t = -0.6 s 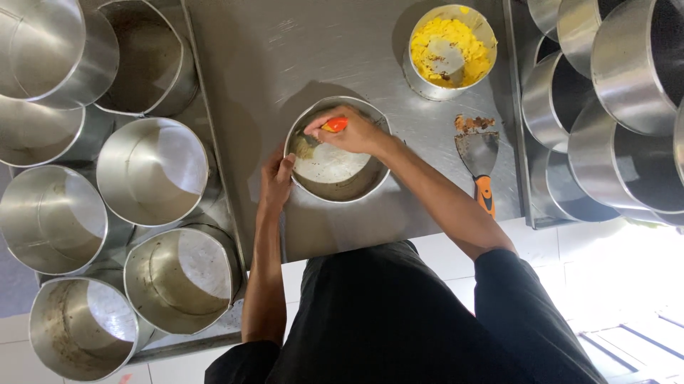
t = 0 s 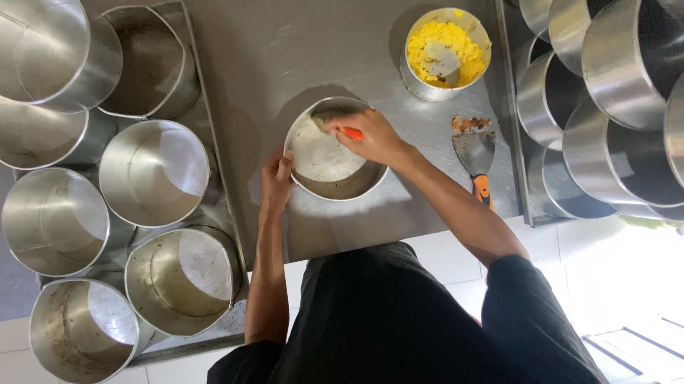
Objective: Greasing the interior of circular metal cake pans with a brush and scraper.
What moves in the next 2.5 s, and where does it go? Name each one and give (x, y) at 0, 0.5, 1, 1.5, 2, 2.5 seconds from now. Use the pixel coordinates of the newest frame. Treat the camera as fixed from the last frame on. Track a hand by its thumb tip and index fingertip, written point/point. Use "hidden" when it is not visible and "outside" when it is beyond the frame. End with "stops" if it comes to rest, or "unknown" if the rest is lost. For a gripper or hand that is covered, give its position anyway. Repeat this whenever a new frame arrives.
orange-handled brush: (339, 128) (328, 177) (345, 179) (351, 140) (357, 165) (352, 196)
right hand: (335, 134)/(326, 128) (335, 183)/(317, 173) (339, 186)/(330, 184) (348, 146)/(339, 141) (367, 162)/(350, 153) (350, 206)/(340, 204)

